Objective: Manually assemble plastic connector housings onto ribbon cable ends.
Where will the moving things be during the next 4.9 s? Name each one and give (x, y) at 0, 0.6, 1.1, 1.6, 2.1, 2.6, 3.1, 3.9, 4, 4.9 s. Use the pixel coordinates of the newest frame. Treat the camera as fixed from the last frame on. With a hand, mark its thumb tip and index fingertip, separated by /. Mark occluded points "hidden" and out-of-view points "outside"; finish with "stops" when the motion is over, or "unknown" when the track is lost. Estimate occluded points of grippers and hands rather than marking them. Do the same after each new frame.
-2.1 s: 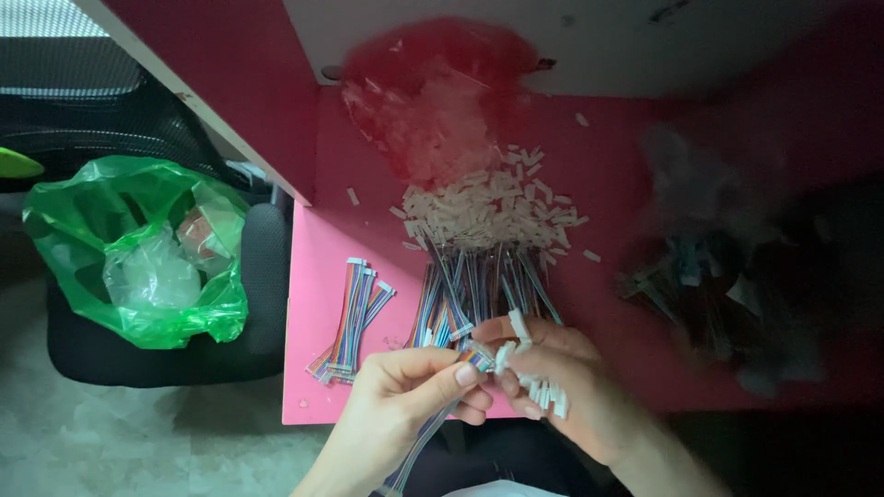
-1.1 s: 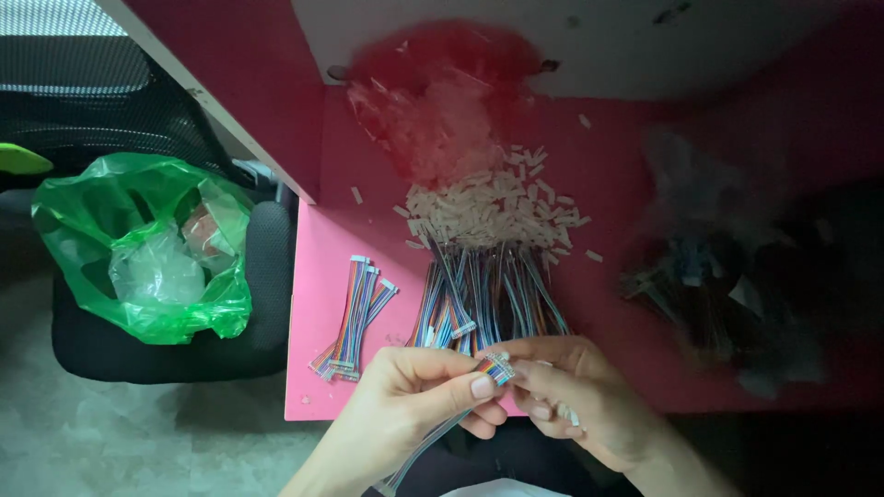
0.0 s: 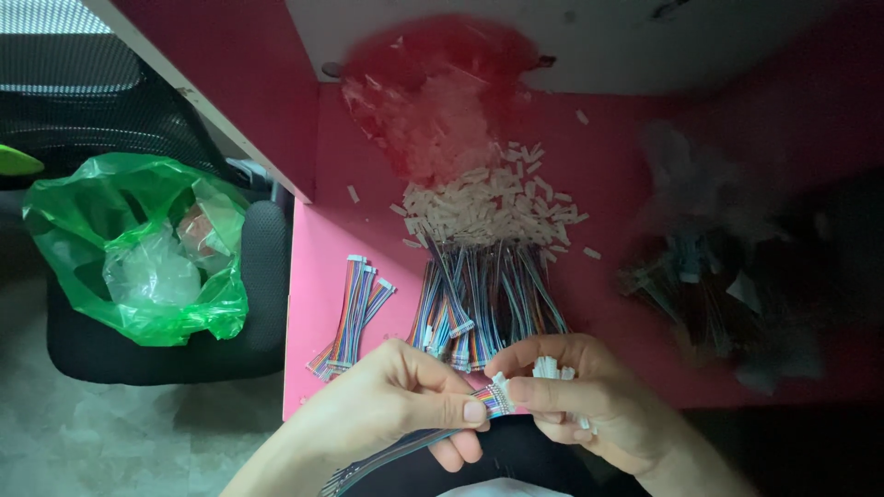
rainbow ribbon cable: (412, 440) (407, 440) (410, 442) (409, 442) (411, 446) (409, 436) (407, 450) (415, 452) (416, 442) (445, 460)
handful of white connector housings: (554, 373) (555, 372) (555, 373) (556, 372) (545, 388) (538, 384) (539, 385) (539, 379) (542, 376) (545, 360)
white connector housing: (503, 388) (506, 394) (501, 389) (501, 389) (493, 396) (487, 397) (491, 399) (490, 390) (492, 388) (509, 392)
left hand: (477, 407)/(486, 423) (477, 406)/(481, 427) (483, 403)/(490, 419) (486, 408)/(481, 425) (481, 407)/(482, 421) (468, 396)/(480, 412) (469, 415)/(462, 432) (478, 409)/(465, 424) (474, 403)/(471, 420) (482, 410)/(466, 404)
right hand: (520, 390)/(502, 374) (524, 394)/(502, 380) (522, 390)/(502, 376) (515, 388)/(501, 374) (499, 400)/(493, 390) (501, 395)/(491, 387) (501, 399)/(493, 394) (497, 395)/(488, 389) (502, 388)/(490, 383) (515, 389)/(504, 389)

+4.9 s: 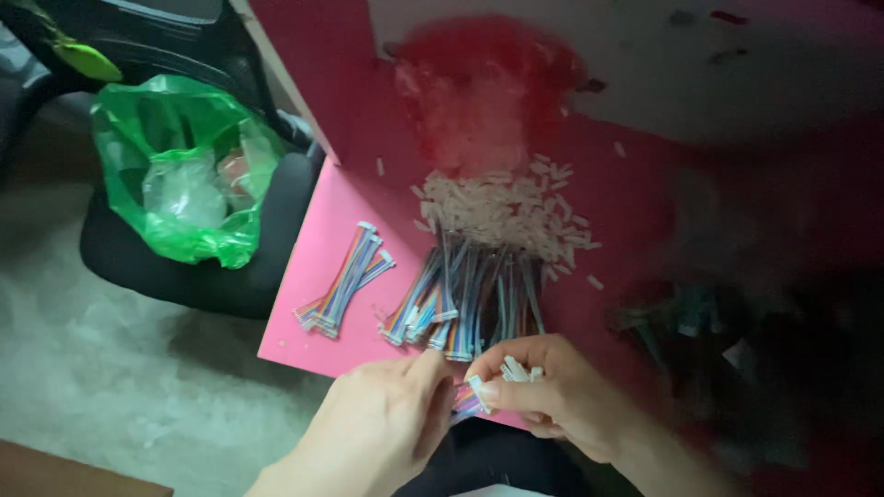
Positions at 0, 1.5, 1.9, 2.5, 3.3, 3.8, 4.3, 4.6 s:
rainbow ribbon cable: (403, 439) (319, 391) (319, 387) (352, 295) hidden hidden hidden hidden
rainbow ribbon cable: (446, 269) (446, 269) (446, 269) (446, 269) (412, 287) (373, 331) (361, 384) (354, 386)
handful of white connector housings: (521, 371) (439, 353) (441, 357) (548, 353) (466, 367) (452, 408) (456, 367) (444, 358)
white connector housing: (479, 392) (397, 358) (401, 358) hidden hidden hidden hidden hidden
left hand: (449, 401)/(436, 392) (381, 369)/(374, 389) (379, 367)/(374, 380) (406, 300)/(393, 267) (421, 342)/(440, 340) (370, 263)/(392, 270) (409, 339)/(428, 350) (410, 346)/(427, 353)
right hand: (486, 391)/(476, 389) (402, 353)/(398, 351) (403, 357)/(401, 353) (547, 300)/(524, 319) (434, 365)/(446, 385) (414, 411)/(429, 424) (431, 300)/(409, 331) (423, 311)/(390, 334)

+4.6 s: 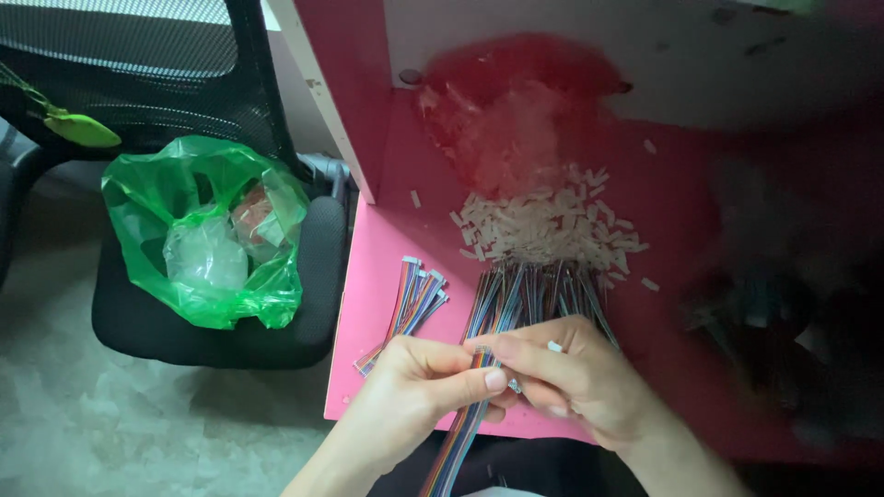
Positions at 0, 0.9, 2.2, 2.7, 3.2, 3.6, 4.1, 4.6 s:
rainbow ribbon cable: (466, 428) (434, 417) (420, 442) (418, 437) (413, 441) stops
handful of white connector housings: (536, 381) (549, 378) (570, 401) (566, 396) (563, 390) (546, 378) stops
left hand: (497, 372)/(511, 376) (472, 359)/(492, 367) (477, 409)/(486, 425) (480, 409)/(482, 429) (478, 417)/(477, 436) (480, 414)/(475, 434) stops
right hand: (506, 335)/(471, 361) (524, 331)/(500, 325) (515, 387)/(500, 390) (517, 392)/(501, 392) (516, 398)/(500, 408) (508, 393)/(497, 394) (510, 392)/(495, 394) (505, 400)/(497, 402)

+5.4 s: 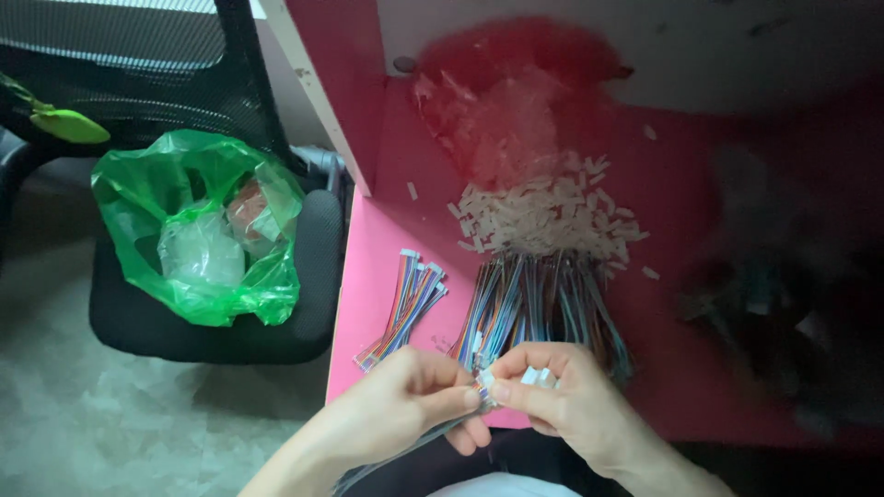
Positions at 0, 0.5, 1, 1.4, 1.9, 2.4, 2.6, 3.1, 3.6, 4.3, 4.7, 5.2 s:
rainbow ribbon cable: (414, 442) (419, 443) (413, 435) (397, 425) (388, 382) (391, 372) (394, 383) (399, 327) hidden hidden hidden hidden
rainbow ribbon cable: hidden hidden hidden hidden hidden hidden hidden hidden (484, 314) (443, 352) (464, 416) (459, 414)
handful of white connector housings: (539, 378) (542, 378) (531, 374) (519, 372) (539, 394) (539, 396) (533, 397) (572, 364) (535, 411) (527, 414) (541, 363) (553, 347)
white connector housing: (488, 384) (490, 384) (484, 379) (475, 374) (484, 360) (485, 362) (477, 364) hidden hidden hidden hidden hidden
left hand: (478, 394)/(475, 416) (475, 397)/(477, 418) (473, 387)/(463, 414) (465, 387)/(451, 404) (466, 394)/(459, 377) (460, 395)/(463, 377) (463, 397)/(464, 378) (443, 339)/(443, 305) (469, 387)/(471, 364) (418, 282)/(440, 284) (498, 361)/(512, 366) (488, 363)/(511, 370)
right hand: (496, 387)/(492, 389) (494, 389)/(491, 393) (489, 379)/(482, 382) (483, 374)/(477, 373) (499, 355)/(491, 364) (496, 356)/(485, 363) (491, 360)/(484, 368) (555, 307)/(533, 331) (492, 357)/(495, 386) (479, 419)/(490, 442) (513, 319)/(481, 343) (504, 332)/(491, 351)

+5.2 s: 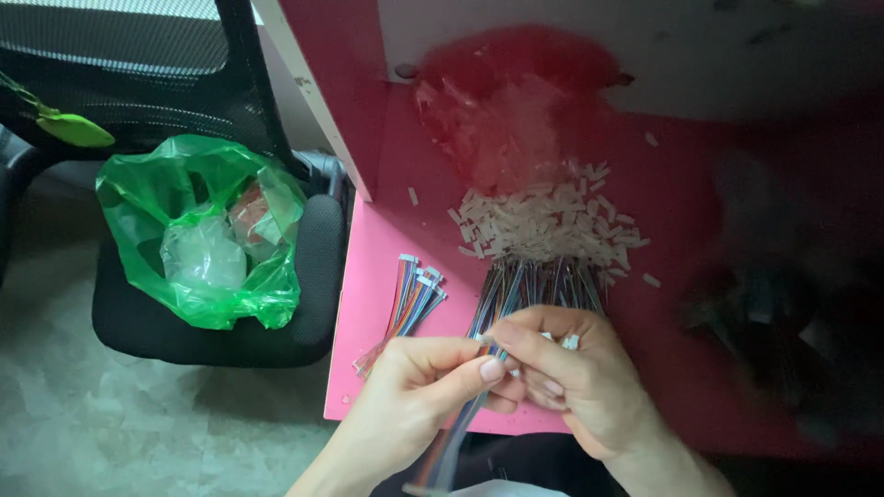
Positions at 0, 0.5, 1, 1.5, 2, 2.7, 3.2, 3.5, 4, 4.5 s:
rainbow ribbon cable: (464, 414) (444, 406) (445, 413) (436, 434) (437, 455) (415, 452) (413, 444) (409, 442) (407, 445) (410, 452)
handful of white connector housings: (558, 348) (555, 376) (541, 368) (554, 400) (536, 381) (554, 399) (558, 385) (552, 381) (554, 387) (551, 396)
white connector housing: hidden hidden hidden hidden (490, 376) (502, 400) (501, 396) (498, 396) (498, 401) (497, 410)
left hand: (493, 363)/(516, 370) (481, 354)/(497, 360) (484, 363)/(496, 364) (482, 381)/(499, 390) (498, 417)/(514, 425) (482, 422)/(487, 439) (478, 412)/(480, 434) (477, 409)/(476, 429) (476, 413)/(478, 433) (478, 428)/(480, 443)
right hand: (509, 333)/(496, 352) (531, 310)/(483, 330) (501, 342)/(482, 349) (520, 355)/(482, 331) (509, 384)/(486, 374) (517, 397)/(499, 392) (513, 394)/(500, 393) (514, 391)/(504, 399) (512, 402)/(511, 413) (509, 412)/(510, 425)

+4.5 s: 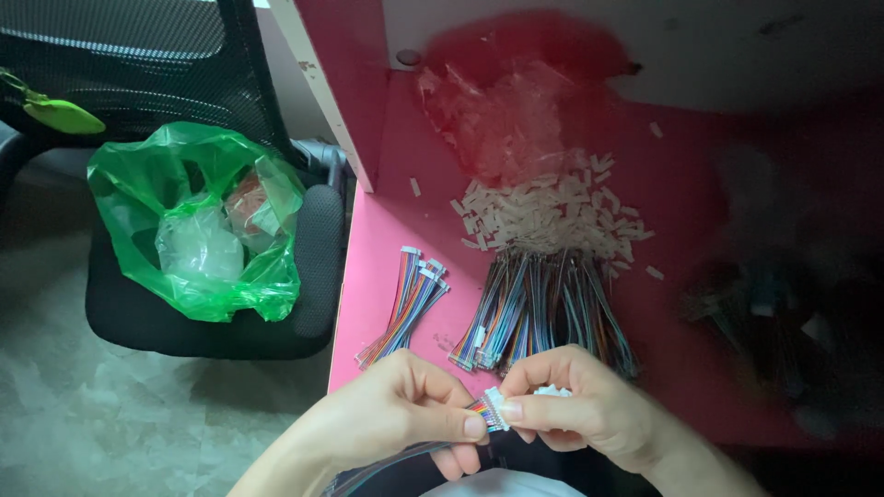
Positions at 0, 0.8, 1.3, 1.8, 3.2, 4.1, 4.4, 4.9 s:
rainbow ribbon cable: (409, 450) (410, 443) (397, 455) (408, 424) (387, 389) (403, 316) stops
rainbow ribbon cable: hidden hidden hidden hidden hidden hidden (491, 306) (447, 312)
handful of white connector housings: (551, 393) (544, 397) (531, 423) (540, 388) (540, 414) (585, 356) (521, 402) (531, 389)
white connector housing: (497, 407) (490, 390) (479, 420) (488, 375) (480, 366) hidden hidden hidden
left hand: (478, 426)/(479, 441) (486, 408)/(475, 432) (468, 425)/(446, 458) (473, 396)/(462, 417) (460, 398)/(462, 377) (449, 352)/(458, 330) (474, 381)/(465, 373) (483, 376)/(499, 369)
right hand: (509, 409)/(509, 422) (499, 398)/(503, 410) (485, 422)/(477, 420) (494, 383)/(481, 397) (492, 365)/(492, 384) (576, 308)/(551, 309) (498, 351)/(478, 375) (483, 398)/(484, 418)

